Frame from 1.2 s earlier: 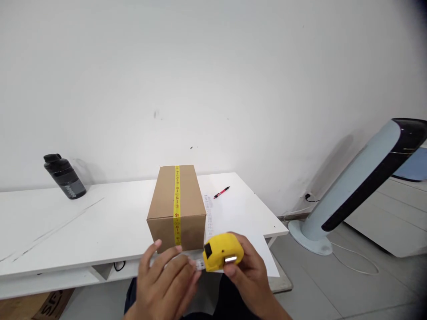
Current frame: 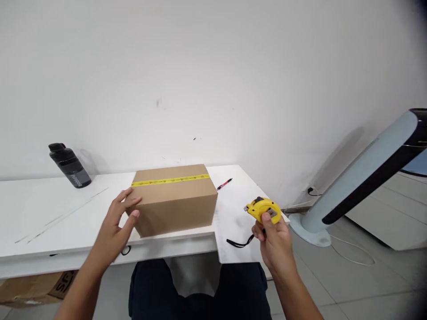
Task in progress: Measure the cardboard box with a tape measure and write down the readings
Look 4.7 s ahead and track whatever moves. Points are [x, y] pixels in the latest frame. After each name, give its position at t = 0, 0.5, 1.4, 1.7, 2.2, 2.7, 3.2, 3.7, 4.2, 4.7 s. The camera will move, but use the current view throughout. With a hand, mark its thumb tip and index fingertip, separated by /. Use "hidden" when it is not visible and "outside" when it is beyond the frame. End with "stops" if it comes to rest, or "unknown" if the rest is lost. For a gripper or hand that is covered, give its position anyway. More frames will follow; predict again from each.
yellow tape measure: [264, 211] [211, 214] [242, 183] [230, 179] [227, 185] [233, 195] [226, 181] stops
left hand: [135, 213]/[138, 200] [179, 229]/[187, 229] [115, 211]/[118, 202] [125, 212]/[128, 205] [206, 208]/[205, 196] [192, 206]/[195, 203] [123, 188]/[126, 183] [111, 198]/[123, 192] [123, 202]/[125, 192] [116, 211]/[125, 209]
right hand: [266, 210]/[264, 211] [213, 214]/[207, 209] [243, 186]/[244, 173] [230, 182]/[232, 168] [228, 186]/[231, 173] [238, 196]/[238, 183] [227, 183]/[229, 172] [225, 182]/[227, 170] [225, 180]/[226, 169] [229, 183]/[231, 172]

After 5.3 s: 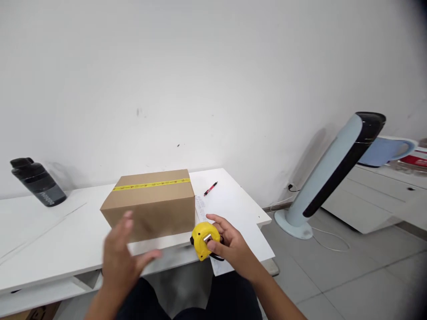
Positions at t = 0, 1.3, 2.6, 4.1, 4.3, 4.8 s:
yellow tape measure: [206, 240] [194, 246] [174, 286] [190, 203] [191, 204] [184, 254]
left hand: [155, 250]/[129, 222] [90, 196]/[103, 197] [103, 303]/[110, 281] [114, 240]/[114, 223] [116, 240]/[116, 225] [165, 274]/[166, 264]
right hand: [206, 241]/[205, 217] [192, 240]/[205, 211] [176, 289]/[181, 257] [195, 207]/[198, 199] [195, 207]/[198, 199] [194, 248]/[193, 236]

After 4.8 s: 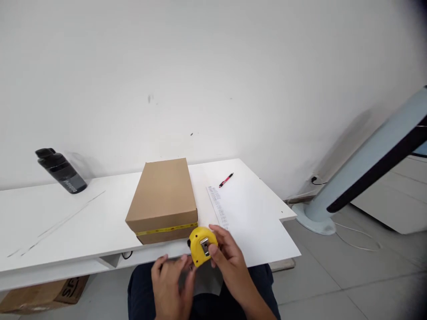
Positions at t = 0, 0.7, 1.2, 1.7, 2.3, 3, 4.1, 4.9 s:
yellow tape measure: [203, 245] [240, 213] [213, 181] [212, 183] [209, 179] [191, 175] stops
red and black pen: [226, 180] [226, 180] [226, 180] [226, 180] [258, 171] [219, 188] stops
left hand: [184, 264]/[185, 255] [248, 219]/[237, 204] [219, 180]/[212, 182] [215, 181]/[212, 184] [211, 175]/[210, 179] [197, 173]/[187, 174] [199, 176]/[186, 173] [199, 176]/[186, 173]
right hand: [213, 241]/[211, 227] [261, 231]/[254, 220] [248, 204]/[252, 194] [236, 181]/[232, 180] [258, 167]/[253, 167] [213, 189]/[213, 199] [210, 195]/[221, 202] [212, 196]/[222, 202]

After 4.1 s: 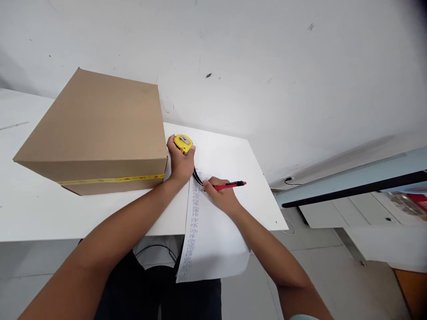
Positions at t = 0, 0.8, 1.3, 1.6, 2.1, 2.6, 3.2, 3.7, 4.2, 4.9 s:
yellow tape measure: [183, 143] [184, 143] [185, 143] [184, 143] [185, 144] [185, 144] [199, 152] [191, 238] [217, 235] [247, 232]
red and black pen: [225, 186] [226, 185] [225, 187] [226, 185] [226, 184] [228, 183] [214, 174] [215, 160] stops
left hand: [192, 147]/[174, 136] [192, 147]/[175, 136] [193, 147]/[176, 136] [193, 148]/[176, 135] [193, 148]/[177, 135] [194, 148]/[177, 136] [206, 159]/[195, 137] [198, 245]/[187, 210] unknown
right hand: [203, 182]/[213, 194] [204, 183]/[214, 194] [203, 182]/[214, 194] [203, 181]/[214, 193] [204, 181]/[214, 194] [208, 177]/[211, 190] [226, 171]/[220, 163] [223, 168]/[221, 159] unknown

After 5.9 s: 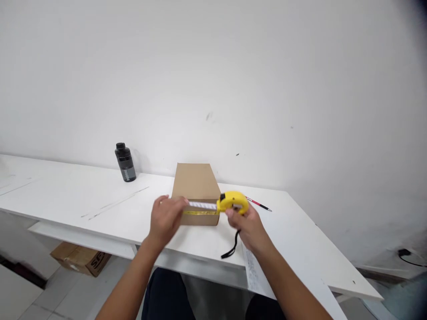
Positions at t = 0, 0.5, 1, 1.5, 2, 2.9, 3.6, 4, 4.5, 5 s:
brown cardboard box with yellow tape: [196, 193] [196, 193] [196, 193] [196, 193] [196, 193] [195, 198] [210, 221] stops
yellow tape measure: [233, 203] [240, 187] [233, 187] [238, 188] [235, 188] [247, 186] [290, 188] [255, 275] [274, 236] [282, 220]
left hand: [180, 209]/[189, 206] [168, 196]/[173, 192] [178, 197]/[176, 191] [181, 193]/[180, 194] [219, 196]/[216, 197] [171, 212]/[181, 201] [175, 232]/[177, 212] [232, 293]/[225, 262] [161, 221]/[164, 215] [157, 215]/[165, 207]
right hand: [226, 209]/[229, 205] [236, 188]/[237, 188] [231, 191]/[234, 181] [237, 186]/[236, 191] [234, 189]/[231, 191] [249, 185]/[242, 191] [286, 189]/[280, 192] [255, 291]/[250, 268] [269, 243]/[267, 227] [281, 223]/[279, 207]

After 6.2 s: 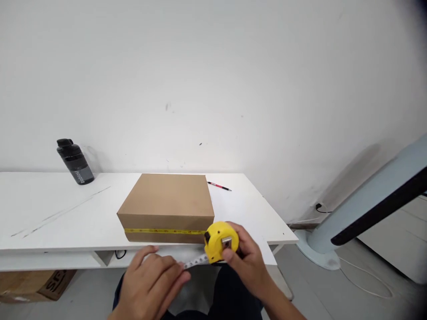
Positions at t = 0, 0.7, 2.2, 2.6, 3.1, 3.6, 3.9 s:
brown cardboard box with yellow tape: [167, 208] [165, 209] [159, 215] [160, 218] [159, 213] [171, 199] [171, 199]
yellow tape measure: [221, 242] [239, 236] [226, 211] [222, 216] [219, 204] [204, 236] [193, 236]
left hand: [178, 269]/[182, 271] [216, 218]/[206, 203] [124, 215]/[121, 226] [128, 184]/[121, 190] [172, 246]/[157, 211] [187, 264]/[192, 246] [158, 242]/[170, 229]
right hand: [221, 247]/[219, 226] [244, 236]/[237, 239] [223, 215]/[222, 206] [218, 220]/[218, 217] [222, 202]/[213, 202] [207, 239]/[198, 231] [194, 246]/[187, 231]

